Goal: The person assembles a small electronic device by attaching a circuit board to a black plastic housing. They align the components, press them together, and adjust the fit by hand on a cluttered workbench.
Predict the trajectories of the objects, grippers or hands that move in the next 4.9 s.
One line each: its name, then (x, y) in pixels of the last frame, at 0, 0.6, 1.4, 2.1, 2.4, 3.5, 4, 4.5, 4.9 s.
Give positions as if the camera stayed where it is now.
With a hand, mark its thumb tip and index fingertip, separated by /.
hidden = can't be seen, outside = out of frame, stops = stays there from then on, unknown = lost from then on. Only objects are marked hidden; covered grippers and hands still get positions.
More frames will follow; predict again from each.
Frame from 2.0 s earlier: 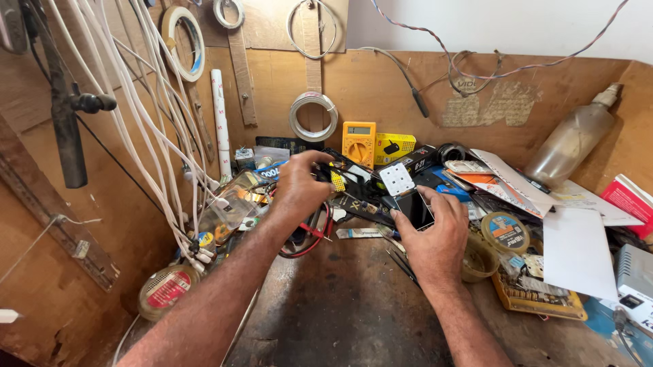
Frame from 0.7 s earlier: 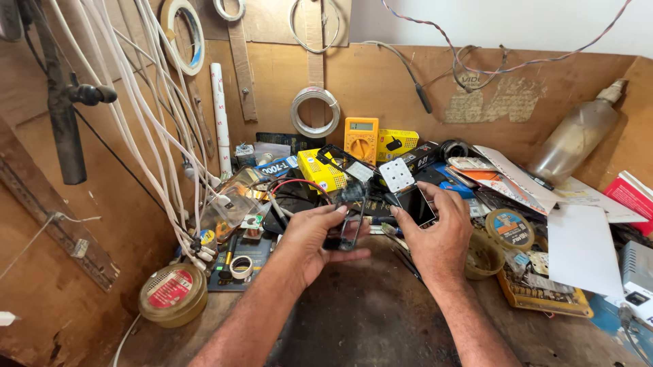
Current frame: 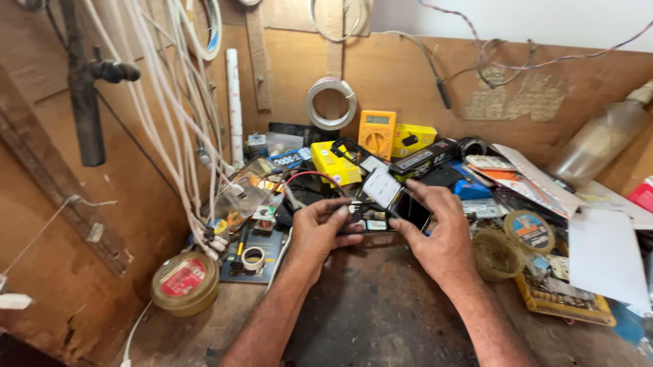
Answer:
phone circuit board with screen and white keypad contacts: (397, 200) (371, 223) (369, 225) (369, 226) (369, 226) (375, 221) (379, 223) (382, 225) (377, 221)
black plastic rear phone housing: (364, 214) (369, 227) (367, 228) (368, 228) (368, 228) (375, 223) (379, 225) (382, 227) (377, 223)
left hand: (345, 211)/(349, 204) (321, 193)/(348, 201) (337, 206)/(352, 202) (349, 224)/(351, 205) (351, 225)/(351, 206) (361, 222)/(364, 210) (364, 231)/(367, 218) (367, 230)/(369, 220) (369, 232)/(374, 213)
right hand: (393, 223)/(408, 184) (378, 247)/(375, 206) (376, 251)/(371, 210) (375, 252)/(368, 211) (374, 253)/(369, 211) (401, 211)/(399, 209) (421, 197)/(408, 208) (421, 199)/(410, 209) (412, 207)/(405, 192)

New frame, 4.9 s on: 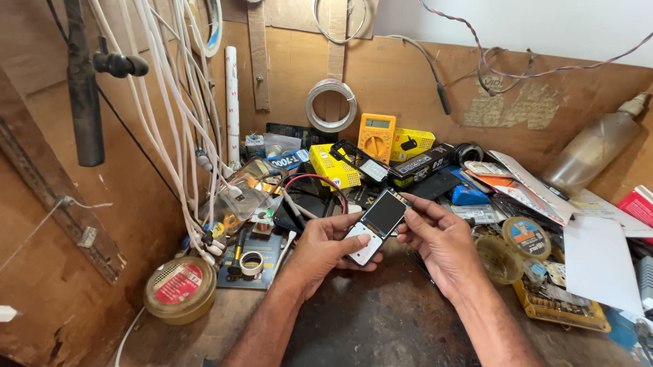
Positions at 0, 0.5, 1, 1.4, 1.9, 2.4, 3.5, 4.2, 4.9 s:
phone circuit board with screen and white keypad contacts: (375, 226) (376, 230) (375, 240) (370, 239) (372, 245) (368, 254) (363, 233) (362, 228) (377, 240)
black plastic rear phone housing: (375, 228) (376, 232) (375, 242) (370, 241) (372, 247) (368, 256) (363, 235) (362, 230) (376, 242)
left hand: (367, 238)/(372, 218) (367, 243)/(370, 225) (371, 245)/(371, 224) (369, 243)/(368, 223) (366, 245)/(372, 225) (363, 245)/(368, 224) (358, 236)/(354, 217) (361, 227)/(355, 208) (338, 202)/(355, 214)
right hand: (411, 212)/(403, 197) (408, 214)/(400, 199) (392, 222)/(391, 206) (392, 192)/(408, 171) (384, 167)/(406, 144) (358, 179)/(374, 155) (460, 178)/(468, 172) (444, 223)/(455, 210) (372, 254)/(403, 222)

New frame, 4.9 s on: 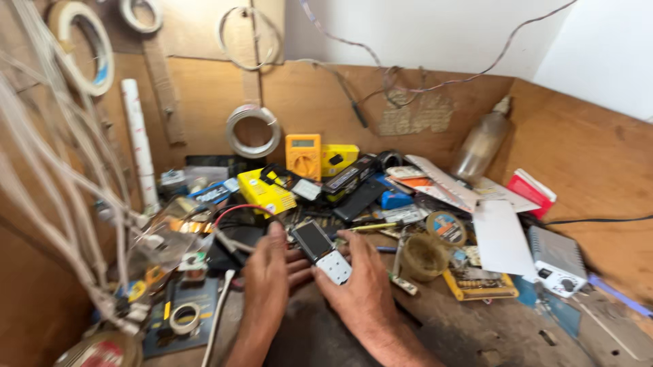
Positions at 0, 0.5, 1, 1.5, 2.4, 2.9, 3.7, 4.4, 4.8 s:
black front phone housing with keypad: (292, 183) (292, 183) (292, 183) (292, 183) (292, 183) (295, 182) (291, 181) (328, 218) (343, 230)
left hand: (277, 225)/(296, 232) (293, 236)/(290, 237) (331, 264)/(318, 273) (335, 271)/(321, 281) (330, 252)/(320, 266) (299, 198)/(304, 211) (294, 193)/(297, 199) (324, 239)/(324, 252) (337, 252)/(333, 264)
right hand: (319, 271)/(343, 233) (320, 266)/(344, 234) (346, 242)/(370, 221) (344, 245)/(359, 230) (343, 256)/(348, 252) (346, 249)/(351, 246) (347, 248)/(352, 247) (346, 247)/(366, 218) (350, 244)/(362, 226)

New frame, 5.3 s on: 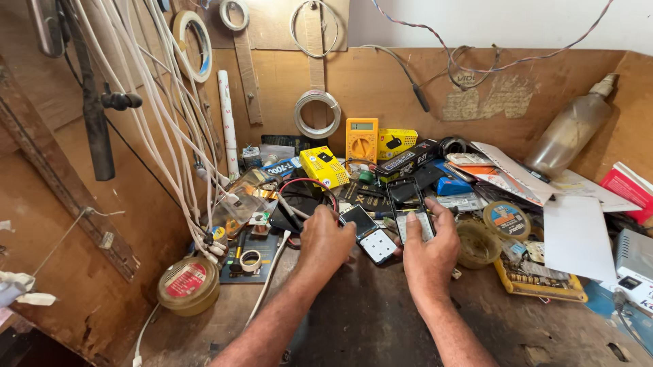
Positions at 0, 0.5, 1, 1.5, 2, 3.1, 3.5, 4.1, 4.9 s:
black front phone housing with keypad: (410, 211) (410, 213) (409, 214) (410, 214) (408, 214) (396, 210) (390, 210) (364, 210) (378, 211)
left hand: (351, 222)/(331, 219) (378, 212)/(334, 204) (372, 210)/(335, 205) (344, 225)/(366, 187) (344, 233)/(383, 188) (383, 211)/(373, 205) (373, 197)/(372, 190) (371, 196)/(374, 209) (370, 203)/(377, 209)
right hand: (412, 216)/(424, 202) (411, 216)/(425, 203) (411, 215)/(424, 204) (413, 216)/(424, 206) (410, 216)/(421, 205) (397, 213)/(412, 197) (392, 217)/(402, 202) (374, 229)/(373, 205) (369, 229)/(388, 209)

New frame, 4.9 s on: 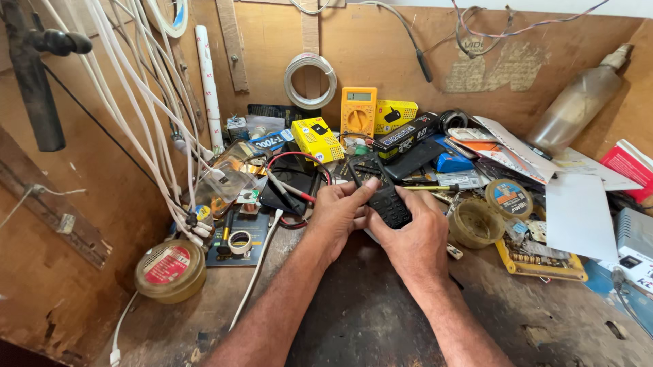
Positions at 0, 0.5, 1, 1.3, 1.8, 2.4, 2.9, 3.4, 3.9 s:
phone circuit board with screen and white keypad contacts: (373, 220) (373, 220) (359, 205) (351, 200) (328, 188) (336, 195) (337, 194) (332, 196) (341, 191)
black plastic rear phone housing: (370, 221) (370, 221) (358, 207) (350, 203) (327, 190) (335, 193) (339, 193) (397, 197) (422, 206)
black front phone housing with keypad: (380, 192) (394, 187) (400, 188) (398, 187) (370, 205) (376, 214) (371, 220) (366, 225) hidden
left hand: (371, 182)/(378, 190) (365, 201)/(325, 195) (371, 201)/(327, 186) (353, 195)/(334, 184) (340, 169)/(337, 166) (312, 174)/(344, 167) (316, 178)/(339, 167) (316, 176)/(335, 170) (314, 171)/(347, 165)
right hand: (372, 212)/(393, 190) (381, 202)/(407, 188) (387, 203)/(415, 189) (385, 203)/(409, 190) (367, 222)/(389, 199) (356, 213)/(375, 196) (337, 219)/(360, 197) (389, 199)/(417, 177) (332, 205)/(359, 181)

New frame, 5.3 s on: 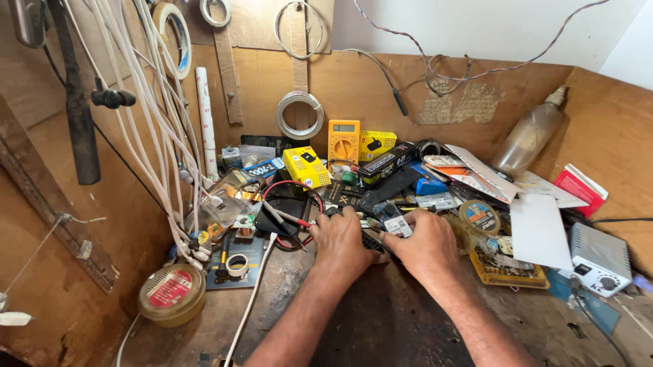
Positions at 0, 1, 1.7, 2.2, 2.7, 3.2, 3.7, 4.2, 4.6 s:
phone circuit board with screen and white keypad contacts: (394, 221) hidden (395, 236) stops
black front phone housing with keypad: (362, 236) (349, 194) (326, 207) (326, 217) (328, 215) (331, 215) (331, 206) stops
left hand: (383, 261)/(352, 221) (341, 204)/(329, 185) (315, 204)/(324, 197) (315, 210)/(317, 197) (318, 207)/(319, 196) (319, 202)/(320, 187) (321, 198)/(328, 188) stops
right hand: (383, 236)/(404, 224) (363, 201)/(362, 192) (327, 239)/(333, 217) (328, 255)/(331, 234) (331, 255)/(333, 232) (335, 240)/(341, 210) (337, 241)/(342, 213) (331, 251)/(337, 209) (329, 257)/(333, 210)

